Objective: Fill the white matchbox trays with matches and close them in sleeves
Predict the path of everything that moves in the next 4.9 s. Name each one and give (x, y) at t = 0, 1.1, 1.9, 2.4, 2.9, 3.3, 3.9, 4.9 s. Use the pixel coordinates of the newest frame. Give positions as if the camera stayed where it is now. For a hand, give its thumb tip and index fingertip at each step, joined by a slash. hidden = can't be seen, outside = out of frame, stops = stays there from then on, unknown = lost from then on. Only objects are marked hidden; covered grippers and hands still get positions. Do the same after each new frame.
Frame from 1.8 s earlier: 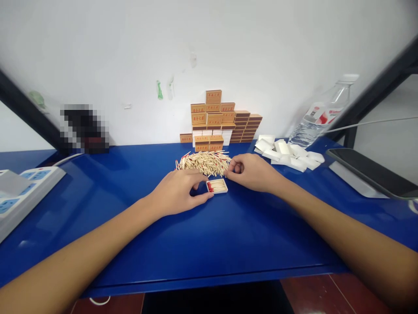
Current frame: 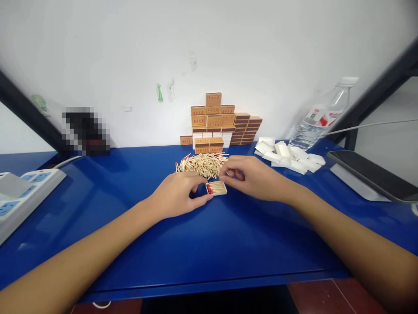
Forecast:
right hand: (224, 176)/(225, 180) (233, 170)/(235, 172) (234, 170)/(238, 175) (216, 180)/(221, 185) (216, 184)/(221, 186) (216, 180)/(219, 183) (214, 183)/(216, 186) (216, 187)/(217, 189)

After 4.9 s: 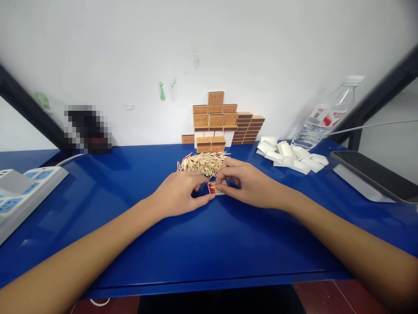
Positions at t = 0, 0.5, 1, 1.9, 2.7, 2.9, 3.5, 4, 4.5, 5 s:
white matchbox tray: (217, 188) (217, 189) (217, 188) (219, 188) (215, 181) (213, 174) (210, 166) (207, 165) hidden hidden
brown matchbox sleeve: (259, 117) (259, 117) (259, 117) (259, 117) (257, 114) (269, 109) (226, 153) (222, 155) (210, 165) (208, 177)
left hand: (212, 195)/(206, 191) (212, 196)/(206, 192) (212, 196)/(205, 192) (212, 195)/(209, 188) (209, 188)/(208, 179) (206, 181)/(203, 175) (205, 174)/(202, 163) (204, 174)/(202, 159) (207, 179)/(205, 162) (214, 195)/(210, 164)
right hand: (217, 186)/(218, 188) (217, 188)/(216, 190) (216, 187)/(218, 191) (249, 145)/(249, 150) (257, 114)/(265, 120) (269, 104)/(276, 110) (226, 148)/(235, 161) (229, 151)/(230, 152) (217, 176)/(206, 159) (216, 183)/(206, 163)

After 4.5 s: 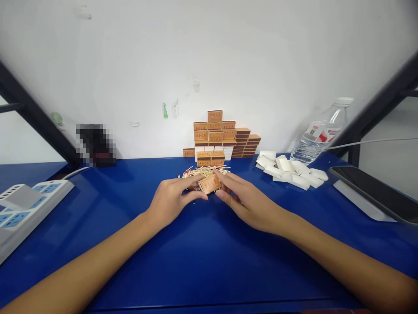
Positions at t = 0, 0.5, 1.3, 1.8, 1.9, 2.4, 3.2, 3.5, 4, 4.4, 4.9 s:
brown matchbox sleeve: (210, 184) (208, 195) (170, 153) (177, 152) stops
small bunch of red-tipped matches: hidden hidden hidden hidden hidden hidden hidden hidden (234, 181) (234, 185) (217, 194)
left hand: (207, 196)/(206, 178) (214, 213)/(211, 180) (169, 153)/(168, 149) (174, 152)/(171, 150) (171, 150)/(168, 148) (180, 167)/(178, 167) (215, 213)/(210, 194) (216, 231)/(206, 209) (210, 225)/(212, 209) (211, 220)/(212, 209) (213, 214)/(204, 205)
right hand: (217, 194)/(207, 176) (216, 200)/(207, 179) (226, 181)/(219, 172) (230, 176)/(227, 178) (233, 173)/(231, 176) (264, 164)/(275, 161) (221, 218)/(226, 212) (233, 185)/(237, 183) (237, 184)/(240, 186) (236, 186)/(241, 191) (218, 198)/(224, 202)

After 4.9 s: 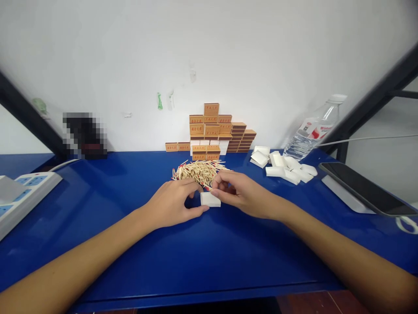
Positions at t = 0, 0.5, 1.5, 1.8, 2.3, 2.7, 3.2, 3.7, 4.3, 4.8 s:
small bunch of red-tipped matches: (210, 188) (207, 196) (212, 206) (212, 206) (212, 206) (212, 206) hidden hidden hidden hidden
small bunch of red-tipped matches: hidden hidden hidden hidden (222, 179) (226, 179) (209, 188) (209, 197) stops
right hand: (211, 192)/(217, 196) (216, 200)/(217, 202) (222, 175)/(226, 178) (215, 181)/(226, 179) (224, 183)/(230, 180) (227, 181)/(237, 185) (208, 191)/(215, 196) (212, 200)/(213, 200) (212, 193)/(211, 196) (212, 190)/(212, 191)

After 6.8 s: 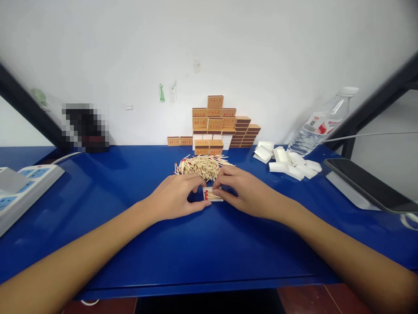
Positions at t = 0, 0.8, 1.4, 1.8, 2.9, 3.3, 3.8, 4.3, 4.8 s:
left hand: (209, 205)/(202, 194) (209, 205)/(202, 196) (209, 207)/(202, 198) (209, 200)/(207, 188) (214, 198)/(216, 183) (211, 192)/(214, 185) (210, 192)/(216, 189) (209, 187)/(211, 187) (207, 199)/(210, 187)
right hand: (216, 193)/(215, 196) (218, 195)/(216, 199) (213, 199)/(212, 200) (218, 189)/(219, 193) (213, 187)/(222, 193) (214, 186)/(215, 179) (218, 205)/(209, 213) (215, 197)/(211, 200) (215, 192)/(217, 198)

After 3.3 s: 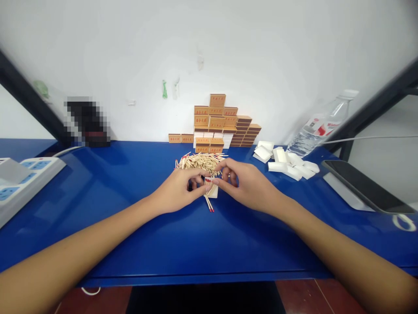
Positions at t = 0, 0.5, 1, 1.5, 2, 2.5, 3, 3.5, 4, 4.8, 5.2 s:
left hand: (211, 187)/(214, 180) (209, 187)/(216, 184) (208, 182)/(211, 182) (206, 194)/(210, 182) (210, 202)/(209, 190) stops
right hand: (214, 181)/(215, 174) (217, 200)/(208, 207) (214, 192)/(210, 195) (215, 187)/(217, 192) (219, 191)/(220, 195) (214, 191)/(219, 195) (216, 190)/(222, 194) (216, 191)/(222, 195) (217, 191)/(220, 194) (231, 176)/(234, 178) (227, 183)/(230, 187)

